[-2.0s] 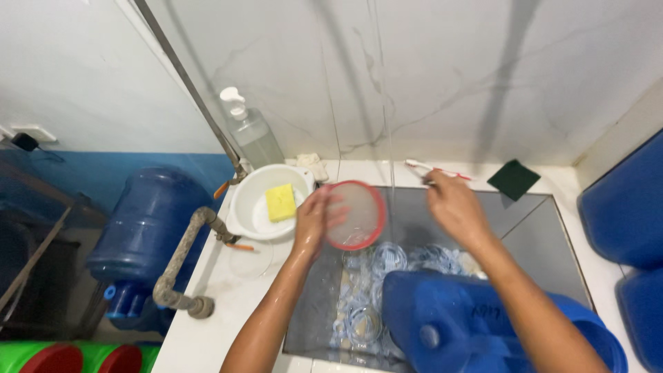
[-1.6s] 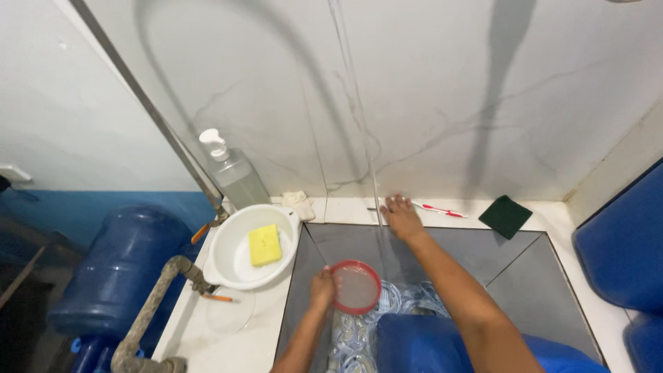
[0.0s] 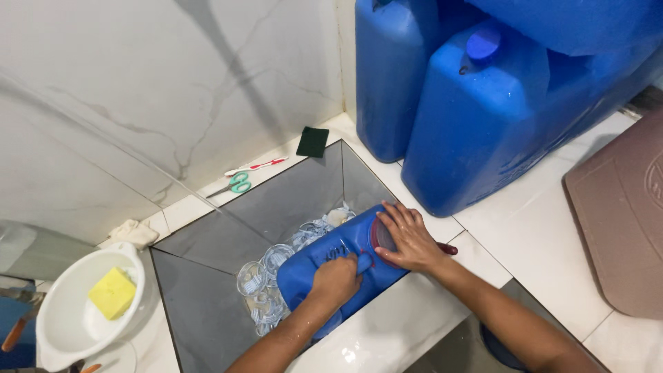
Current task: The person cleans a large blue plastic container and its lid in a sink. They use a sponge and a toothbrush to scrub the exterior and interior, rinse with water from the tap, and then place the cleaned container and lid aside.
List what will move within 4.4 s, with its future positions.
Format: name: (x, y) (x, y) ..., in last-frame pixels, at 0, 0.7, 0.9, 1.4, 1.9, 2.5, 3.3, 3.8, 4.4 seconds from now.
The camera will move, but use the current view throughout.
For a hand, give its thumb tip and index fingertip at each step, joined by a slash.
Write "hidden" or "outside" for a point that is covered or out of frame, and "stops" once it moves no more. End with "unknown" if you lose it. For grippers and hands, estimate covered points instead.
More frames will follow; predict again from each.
red-rimmed translucent lid: (387, 238) (373, 207) (422, 171) outside outside outside outside outside hidden
blue plastic jerrycan: (337, 271) (305, 256) (303, 244) (536, 188) (564, 166) (468, 145) (468, 145) (546, 164) (604, 143)
beige jerrycan with pink lid: (622, 218) (622, 218) (622, 218) outside outside outside outside outside hidden
left hand: (360, 272)/(351, 260) (326, 260)/(312, 235) (344, 241)/(325, 202) outside outside outside outside (497, 274)/(490, 239) (483, 288)/(491, 247)
right hand: (375, 246)/(381, 207) (629, 268)/(606, 265) outside outside outside outside outside (528, 289)/(637, 261) (553, 215)/(648, 200)

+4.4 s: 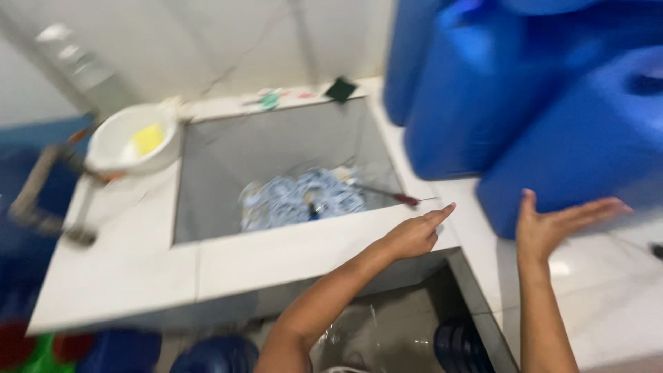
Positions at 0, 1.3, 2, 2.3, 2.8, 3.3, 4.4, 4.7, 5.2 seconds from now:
round blue water jug: hidden outside outside outside (251, 153) (289, 169) (266, 179) (275, 171) (277, 180)
yellow sponge: (147, 139) (147, 139) (147, 139) (147, 139) (147, 139) (147, 139) (176, 94) (235, 151) (240, 141)
left hand: (426, 234)/(447, 203) outside outside outside (165, 101)/(151, 95) (247, 94)/(238, 85) (202, 146)/(197, 138) (222, 119)/(212, 120) (222, 127)/(215, 126)
right hand: (514, 201)/(594, 204) outside outside (136, 192)/(130, 192) (228, 59)/(226, 63) (235, 69)/(234, 77) (185, 101)/(179, 94) (237, 154)/(237, 142) (244, 147)/(238, 142)

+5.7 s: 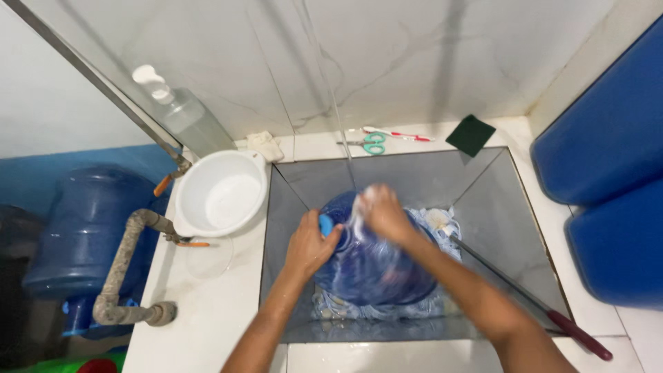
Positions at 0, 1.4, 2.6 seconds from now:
yellow sponge: (363, 205) (380, 196) hidden
left hand: (334, 221)/(321, 213) (338, 237)/(324, 221) (329, 214)/(328, 211)
right hand: (357, 215)/(360, 217) (393, 203)/(385, 205) (420, 225)/(421, 232)

